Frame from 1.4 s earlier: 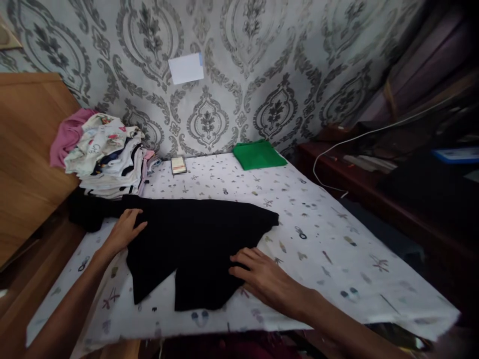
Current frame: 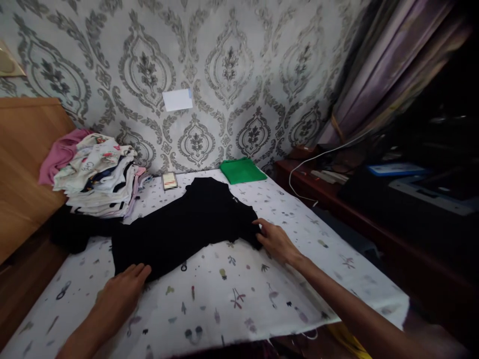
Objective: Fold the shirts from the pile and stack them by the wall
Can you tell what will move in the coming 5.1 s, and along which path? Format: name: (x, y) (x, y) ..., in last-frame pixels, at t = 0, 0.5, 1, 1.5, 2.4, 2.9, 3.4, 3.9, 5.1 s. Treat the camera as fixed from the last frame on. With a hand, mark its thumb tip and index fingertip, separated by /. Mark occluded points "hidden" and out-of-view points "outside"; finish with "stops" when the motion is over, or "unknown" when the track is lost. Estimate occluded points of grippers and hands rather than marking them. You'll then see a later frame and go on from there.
black T-shirt: (187, 224) (201, 262) (206, 260) (203, 261) (190, 261) (184, 256) (192, 250) (198, 251) (187, 239)
left hand: (132, 283)/(148, 269) (113, 292)/(122, 282) (129, 231)/(136, 225) (136, 215)/(137, 215) (126, 225)/(129, 218) (118, 238)/(123, 231) (138, 292)/(146, 267) (139, 318)/(158, 294) (119, 278)/(115, 270)
right hand: (261, 233)/(253, 223) (283, 264)/(286, 270) (218, 191)/(224, 187) (227, 185)/(226, 184) (208, 206)/(206, 199) (208, 233)/(203, 221) (282, 307)/(268, 273) (304, 320)/(287, 322) (263, 221)/(261, 222)

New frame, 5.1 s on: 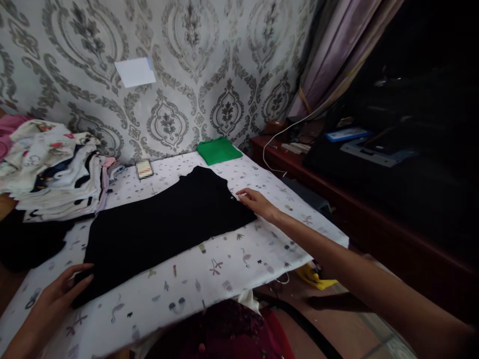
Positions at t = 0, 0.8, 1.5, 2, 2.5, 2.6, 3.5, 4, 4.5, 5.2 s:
left hand: (95, 273)/(93, 267) (96, 262)/(96, 257) unknown
right hand: (238, 196)/(236, 197) (242, 210)/(237, 204) unknown

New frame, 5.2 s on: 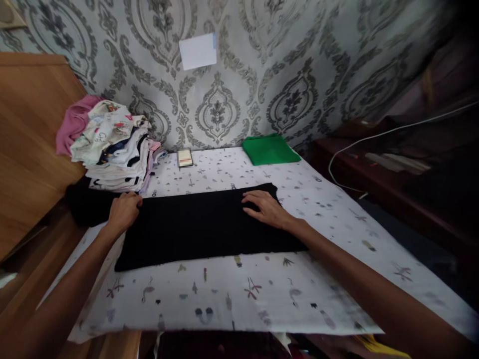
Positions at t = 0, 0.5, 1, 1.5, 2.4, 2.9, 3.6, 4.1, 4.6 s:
black T-shirt: (206, 225) (207, 225) (205, 224) (212, 224) (223, 224) (232, 219) (238, 221) (237, 217) (232, 222)
left hand: (134, 205)/(142, 205) (165, 206)/(163, 194) (165, 239)/(167, 219) (142, 197)/(146, 197) (156, 187)/(154, 183) (205, 192)/(198, 191) (213, 188)/(208, 190) (220, 189)/(214, 189) (216, 187)/(209, 192)
right hand: (244, 206)/(242, 204) (246, 197)/(247, 188) (260, 224)/(256, 209) (161, 268)/(160, 257) (161, 241)/(161, 236) (204, 249)/(213, 240) (225, 242)/(227, 234) (230, 242)/(228, 232) (214, 189)/(217, 179)

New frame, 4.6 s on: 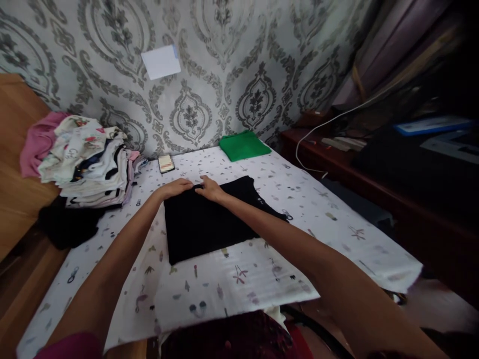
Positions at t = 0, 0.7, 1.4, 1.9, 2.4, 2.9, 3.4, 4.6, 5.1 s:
black T-shirt: (216, 217) (215, 219) (216, 221) (214, 224) (215, 214) (218, 214) (222, 211) (240, 214) (245, 208)
left hand: (196, 187)/(191, 193) (174, 197)/(170, 199) (172, 235)/(164, 223) (174, 249)/(169, 234) (176, 256)/(182, 250) (166, 263)/(178, 253) (164, 215)/(159, 214) (218, 180)/(217, 177) (259, 184)/(250, 177)
right hand: (196, 189)/(198, 180) (197, 191)/(198, 190) (165, 201)/(164, 200) (171, 193)/(166, 192) (210, 251)/(205, 248) (211, 248)/(207, 251) (195, 221)/(189, 213) (233, 175)/(210, 178) unknown

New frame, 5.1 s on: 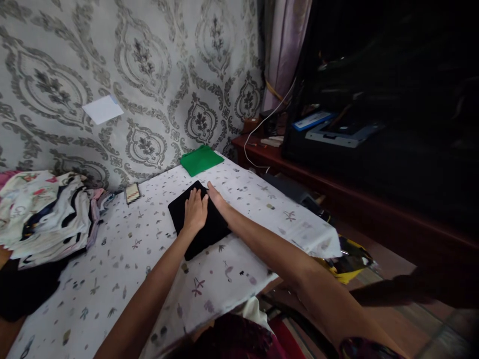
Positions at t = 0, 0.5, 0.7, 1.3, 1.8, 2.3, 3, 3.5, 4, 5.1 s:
left hand: (205, 195)/(201, 190) (211, 194)/(204, 189) (214, 196)/(206, 190) (178, 208)/(178, 203) (172, 205)/(174, 204) (175, 225)/(175, 232) (186, 249)/(184, 264) (193, 286)/(202, 257) (186, 287)/(194, 263) (178, 199)/(173, 204)

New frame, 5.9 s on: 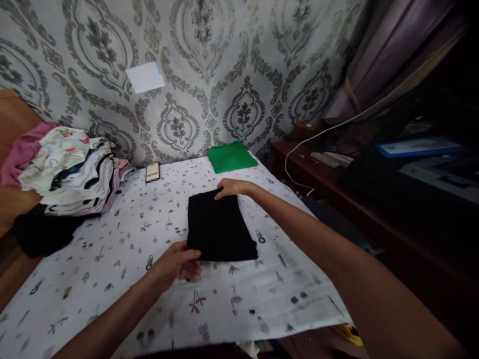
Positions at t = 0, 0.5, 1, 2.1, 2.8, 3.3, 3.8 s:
black T-shirt: (220, 227) (207, 228) (234, 149) (233, 150) (215, 159) stops
black garment: (45, 233) (45, 233) hidden hidden (11, 223) outside (5, 288)
right hand: (216, 198)/(219, 195) (229, 205)/(233, 208) (252, 143)/(254, 147) (229, 164)/(227, 158) (203, 222)/(200, 212) (174, 237)/(171, 227) (150, 236)/(155, 238)

